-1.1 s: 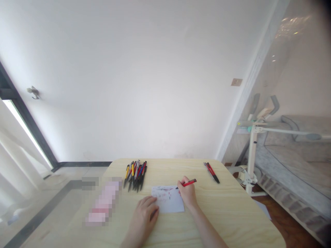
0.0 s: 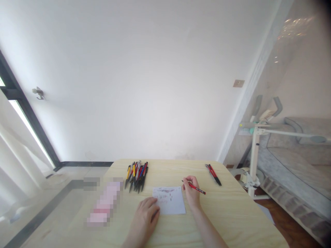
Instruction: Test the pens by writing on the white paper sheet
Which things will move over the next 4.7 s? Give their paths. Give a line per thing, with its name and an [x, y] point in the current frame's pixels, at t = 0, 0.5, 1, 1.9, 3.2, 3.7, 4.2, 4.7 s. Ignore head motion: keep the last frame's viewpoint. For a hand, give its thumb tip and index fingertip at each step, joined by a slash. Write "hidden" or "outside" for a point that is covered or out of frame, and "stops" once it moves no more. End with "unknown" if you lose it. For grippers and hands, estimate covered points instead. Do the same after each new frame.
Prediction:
red pen with black grip: [193, 186] [182, 197] [173, 203] [176, 202] [176, 205] stops
left hand: [158, 211]/[161, 212] [160, 208]/[163, 211] [170, 217]/[168, 230] [170, 222]/[169, 229] [174, 231]/[169, 233] [173, 230]/[169, 232] [174, 231]/[169, 233] [174, 234]/[170, 233]
right hand: [184, 178]/[186, 180] [176, 184]/[173, 185] [173, 194]/[166, 186] [182, 185]/[177, 189] [178, 188]/[176, 196] [178, 188]/[176, 196] [178, 188]/[176, 197] [179, 187]/[175, 194]

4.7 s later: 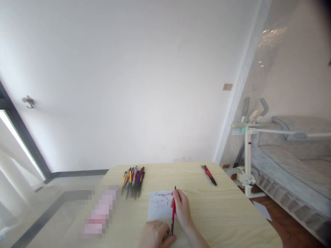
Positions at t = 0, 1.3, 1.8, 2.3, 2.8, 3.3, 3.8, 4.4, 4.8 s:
red pen with black grip: [174, 209] [170, 215] [168, 213] [167, 213] [189, 180] [201, 175] [202, 174] stops
left hand: [172, 238]/[169, 238] [159, 210]/[159, 216] [155, 207]/[156, 209] [155, 207]/[157, 213] [156, 208]/[157, 217] [158, 209]/[158, 221] stops
right hand: [175, 190]/[172, 197] [183, 218]/[178, 220] [176, 218]/[174, 218] [177, 218]/[174, 219] [195, 188]/[191, 187] [206, 181]/[202, 178] [205, 177]/[202, 176] stops

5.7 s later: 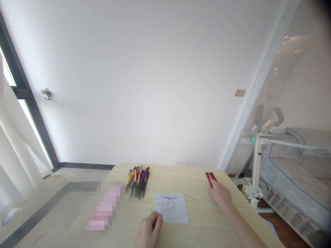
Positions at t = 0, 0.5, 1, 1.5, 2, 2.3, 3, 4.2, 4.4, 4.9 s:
black pen: hidden hidden hidden hidden [145, 184] [144, 183] [145, 183] [147, 183] [149, 183] [155, 184]
right hand: [211, 185]/[210, 183] [212, 185]/[210, 179] [194, 180]/[194, 180] [161, 182]/[162, 183] [144, 191]/[148, 195] [144, 192]/[147, 196] [144, 192]/[147, 193] [145, 192]/[148, 193] [149, 192]/[150, 196] [160, 194]/[161, 202]

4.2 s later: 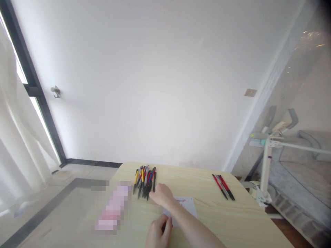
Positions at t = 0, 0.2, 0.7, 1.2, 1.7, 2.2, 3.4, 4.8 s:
black pen: [154, 183] [157, 184] [163, 185] [170, 194] [169, 210] [168, 216] [170, 220] [168, 221]
left hand: [170, 218]/[171, 232] [171, 217]/[171, 231] [171, 217]/[171, 232] [170, 214]/[173, 225] [172, 213]/[172, 216] [169, 212]/[170, 219] [170, 215]/[171, 232] [168, 214]/[169, 233]
right hand: [153, 193]/[156, 194] [157, 193]/[158, 197] [168, 196]/[170, 203] [179, 206]/[179, 216] [184, 225]/[183, 230] [183, 229]/[182, 228] [184, 227]/[181, 229] [183, 230]/[183, 239]

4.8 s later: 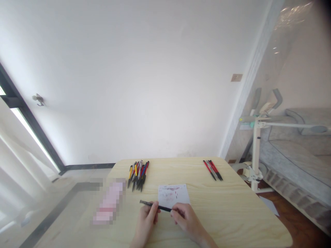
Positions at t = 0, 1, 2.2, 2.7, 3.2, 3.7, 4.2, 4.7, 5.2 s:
left hand: [158, 201]/[160, 217] [159, 201]/[156, 219] [155, 200]/[152, 221] [159, 202]/[159, 216] [159, 201]/[161, 199] [160, 203]/[162, 203] [160, 203]/[162, 205] stops
right hand: [172, 212]/[172, 219] [171, 211]/[173, 224] [169, 214]/[168, 221] [167, 211]/[165, 222] [168, 207]/[166, 219] [167, 209]/[166, 222] [167, 211]/[166, 221] [168, 213]/[164, 221] [167, 214]/[162, 218]

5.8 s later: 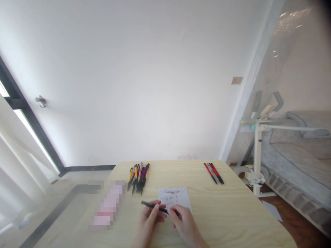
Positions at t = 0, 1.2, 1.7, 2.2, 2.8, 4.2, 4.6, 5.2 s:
left hand: [159, 206]/[160, 204] [159, 206]/[159, 224] [159, 206]/[160, 229] [160, 206]/[160, 230] [160, 207]/[161, 228] stops
right hand: [169, 210]/[168, 219] [171, 211]/[170, 224] [170, 214]/[170, 224] [169, 216]/[168, 219] [171, 212]/[173, 229] [169, 214]/[168, 221] [169, 215]/[168, 221] [168, 214]/[168, 224]

